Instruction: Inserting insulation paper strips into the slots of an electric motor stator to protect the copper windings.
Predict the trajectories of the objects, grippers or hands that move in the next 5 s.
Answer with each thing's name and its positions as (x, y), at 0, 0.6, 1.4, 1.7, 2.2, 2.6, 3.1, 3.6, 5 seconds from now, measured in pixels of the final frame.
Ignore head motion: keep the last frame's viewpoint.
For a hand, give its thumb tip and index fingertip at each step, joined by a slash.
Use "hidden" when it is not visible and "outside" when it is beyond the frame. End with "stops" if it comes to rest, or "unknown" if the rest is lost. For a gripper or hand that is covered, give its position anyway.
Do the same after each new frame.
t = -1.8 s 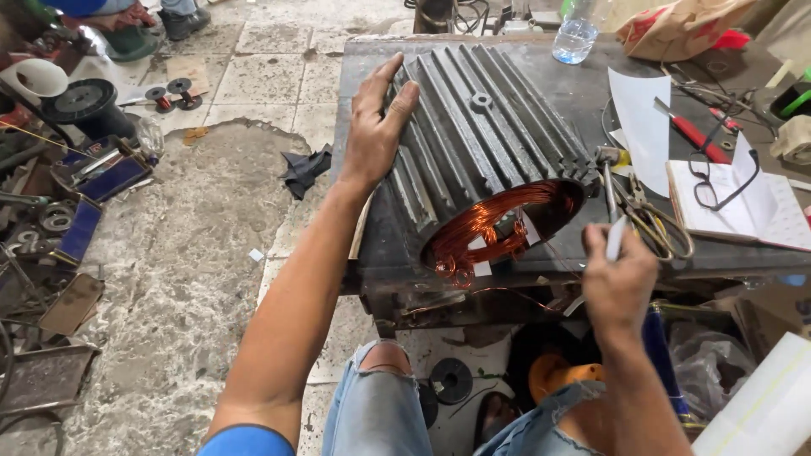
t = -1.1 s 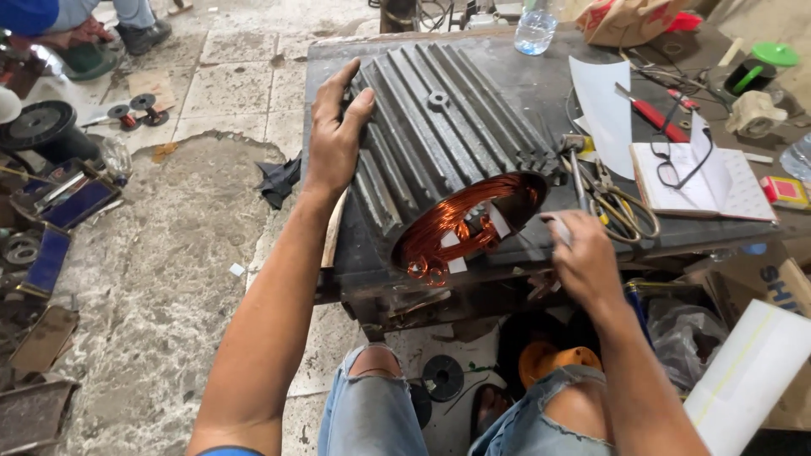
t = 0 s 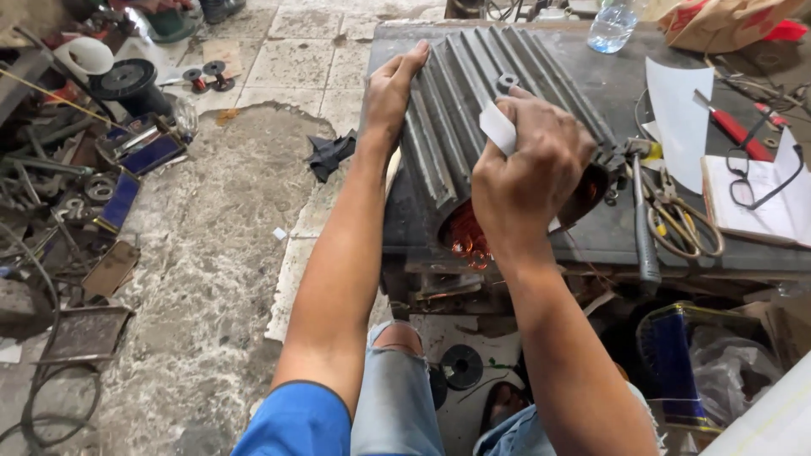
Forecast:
finned electric motor stator with copper windings: (501, 133) (490, 135) (501, 134) (502, 136) (501, 136) (499, 141) (519, 152) (509, 155) (514, 157)
white insulation paper strip: (498, 128) (514, 145) (552, 363) (561, 390) (546, 348) (684, 115) (715, 65) (795, 282) (662, 362)
left hand: (423, 47)/(434, 68) (412, 61)/(416, 87) (408, 56)/(422, 74) (405, 57)/(413, 74) (397, 69)/(409, 91) (400, 75)/(411, 89) (408, 111)/(409, 122) (413, 143)/(401, 147) (650, 236)/(667, 234)
right hand: (505, 117)/(494, 109) (515, 129)/(494, 130) (533, 346)/(526, 340) (537, 363)/(518, 366) (559, 371)/(531, 341) (669, 88)/(624, 87) (697, 42)/(648, 56) (774, 245)/(741, 271) (642, 335)/(616, 335)

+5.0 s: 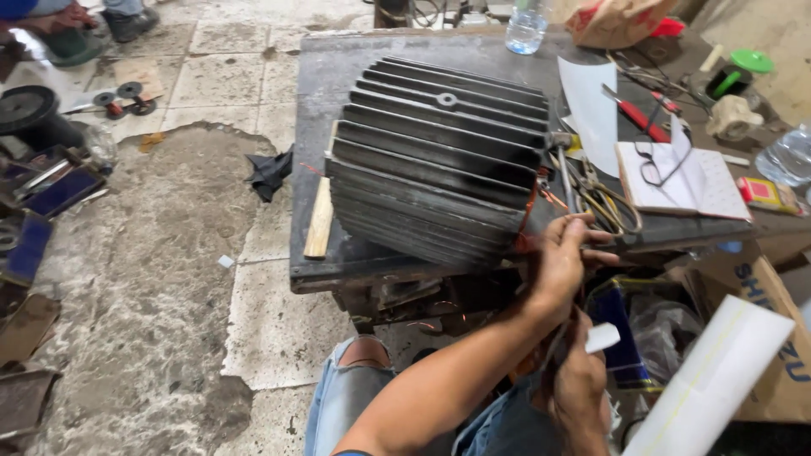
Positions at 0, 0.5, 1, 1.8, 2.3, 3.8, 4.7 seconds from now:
finned electric motor stator with copper windings: (437, 162) (437, 162) (437, 162) (437, 162) (447, 161) (445, 164) (474, 160)
white insulation paper strip: (601, 337) (617, 326) (590, 390) (616, 314) (498, 410) (516, 251) (602, 166)
left hand: (577, 222)/(591, 218) (597, 219)/(615, 231) (629, 205)/(625, 220) (341, 141)/(327, 113) (325, 167)/(327, 147) (359, 216)/(340, 207) (340, 211)/(344, 215)
right hand: (581, 315)/(559, 318) (595, 307)/(580, 321) (567, 370)/(555, 355) (591, 290)/(566, 269) (484, 393)/(463, 395) (500, 223)/(533, 192) (584, 151)/(586, 134)

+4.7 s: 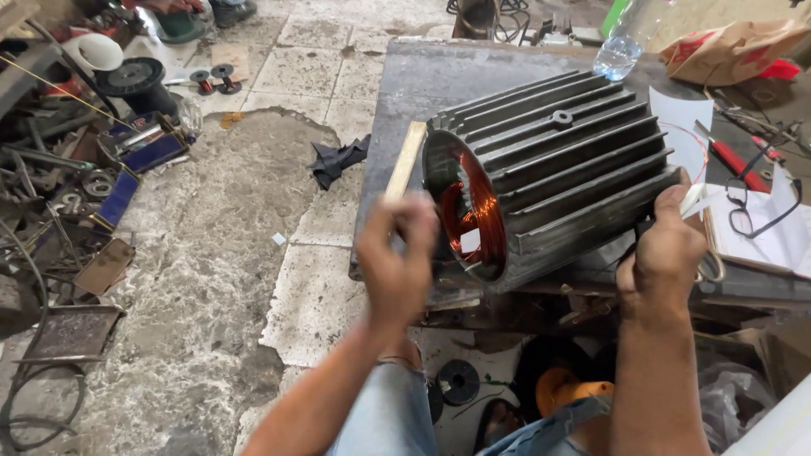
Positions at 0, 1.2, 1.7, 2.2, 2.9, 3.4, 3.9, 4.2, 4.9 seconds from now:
white insulation paper strip: (694, 203) (657, 131) (685, 235) (711, 224) (681, 347) (555, 343) (544, 325) (529, 309) (489, 255)
left hand: (429, 203)/(431, 209) (429, 179)/(431, 145) (429, 169)/(442, 144) (442, 193)/(441, 159) (491, 238)/(438, 195) (488, 245)/(430, 205) (474, 248)/(433, 208) (479, 247)/(433, 208) (476, 258)/(437, 205)
right hand: (677, 184)/(680, 167) (643, 124)/(630, 127) (670, 214)/(648, 186) (698, 204)/(653, 184) (701, 351)/(655, 329) (541, 339)/(562, 338) (529, 322)/(555, 311) (515, 307)/(535, 294) (485, 260)/(492, 249)

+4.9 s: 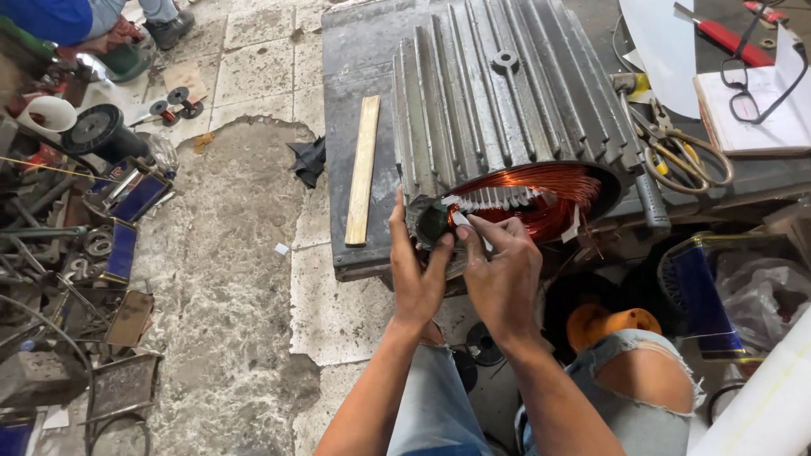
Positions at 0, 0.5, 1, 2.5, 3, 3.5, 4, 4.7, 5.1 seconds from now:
finned electric motor stator with copper windings: (509, 120) (511, 123) (511, 121) (524, 117) (523, 164) stops
white insulation paper strip: (464, 224) (471, 239) (523, 275) (525, 265) (556, 300) (531, 260) (524, 259) (516, 259) (515, 260)
left hand: (448, 233)/(396, 187) (451, 234)/(399, 190) (458, 231)/(406, 198) (443, 234)/(389, 197) (476, 273)/(483, 250) (487, 246)/(486, 231) (466, 241)/(470, 230) (486, 240)/(488, 226) (487, 239)/(491, 224)
right hand: (461, 231)/(467, 217) (463, 240)/(467, 229) (522, 281)/(525, 263) (526, 269)/(529, 257) (527, 271)/(544, 266) (537, 248)/(520, 226) (520, 250)/(516, 227) (504, 248)/(511, 227) (504, 248)/(509, 227)

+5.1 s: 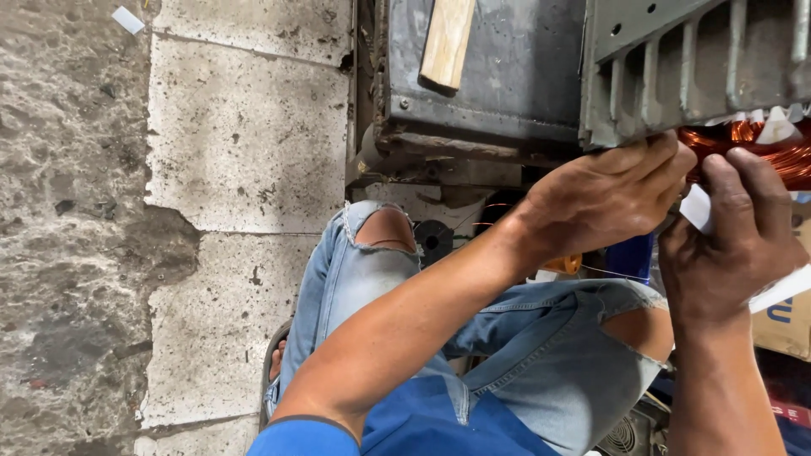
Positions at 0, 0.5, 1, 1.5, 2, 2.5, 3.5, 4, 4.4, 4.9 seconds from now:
white insulation paper strip: (696, 208) (696, 205) (697, 196) (733, 246) (700, 264) (685, 253) (680, 251) (695, 258) (692, 264) (663, 252)
left hand: (674, 164)/(687, 144) (681, 159)/(685, 144) (691, 170)/(711, 143) (685, 177)/(716, 156) (694, 182)/(719, 171) (680, 177)/(710, 155) (720, 190)/(692, 165) (729, 195)/(696, 169) (724, 194)/(686, 172) (697, 224)/(730, 200)
right hand: (685, 185)/(711, 158) (701, 191)/(714, 156) (707, 186)/(722, 147) (725, 211)/(765, 196) (716, 276)/(685, 271) (684, 267)/(683, 253) (681, 258)/(683, 245) (689, 259)/(701, 240) (680, 262)/(706, 240) (654, 263)/(671, 240)

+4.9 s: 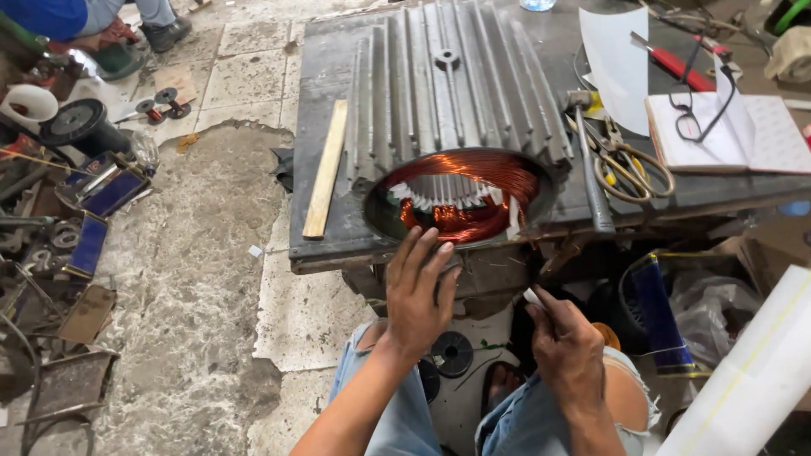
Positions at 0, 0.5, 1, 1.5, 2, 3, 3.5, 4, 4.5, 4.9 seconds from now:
white insulation paper strip: (533, 299) (514, 295) (474, 250) (450, 220) (449, 217) (452, 218) (448, 219) (451, 219) (441, 221) (449, 220)
left hand: (454, 267)/(448, 247) (425, 262)/(400, 224) (422, 257)/(396, 213) (431, 269)/(419, 228) (410, 267)/(412, 242) (404, 267)/(411, 250) (405, 266)/(411, 255) (404, 267)/(409, 254) (406, 263)/(412, 249) (411, 266)/(417, 251)
right hand: (531, 310)/(535, 287) (517, 300)/(517, 285) (481, 259)/(480, 241) (454, 222)/(459, 215) (448, 216)/(454, 211) (450, 224)/(462, 219) (443, 219)/(451, 216) (448, 220)/(456, 216) (441, 229)/(452, 220) (452, 223)/(456, 219)

